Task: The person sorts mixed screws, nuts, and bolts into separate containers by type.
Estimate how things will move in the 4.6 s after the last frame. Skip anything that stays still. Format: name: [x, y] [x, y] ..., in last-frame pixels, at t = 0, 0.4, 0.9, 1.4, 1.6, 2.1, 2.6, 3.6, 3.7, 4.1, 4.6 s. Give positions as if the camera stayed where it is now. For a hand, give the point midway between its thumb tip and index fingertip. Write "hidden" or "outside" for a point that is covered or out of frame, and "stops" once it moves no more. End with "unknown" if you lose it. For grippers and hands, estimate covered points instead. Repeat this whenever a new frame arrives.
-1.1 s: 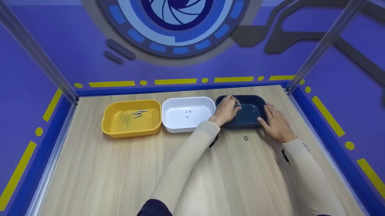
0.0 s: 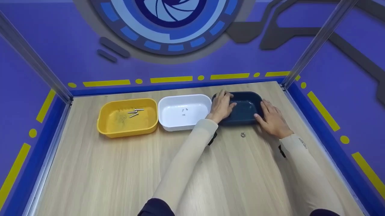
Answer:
left hand: [237, 102] [237, 102] [240, 107] [244, 118] [247, 122] [249, 132] [247, 136] [246, 139] stops

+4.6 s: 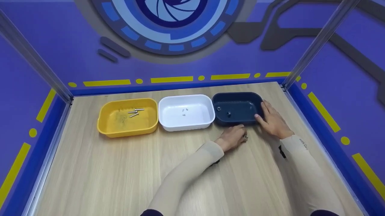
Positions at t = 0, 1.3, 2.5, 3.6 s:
silver hex nut: [245, 136] [251, 121] [240, 102] hidden
left hand: [247, 140] [253, 123] [242, 105] [239, 106]

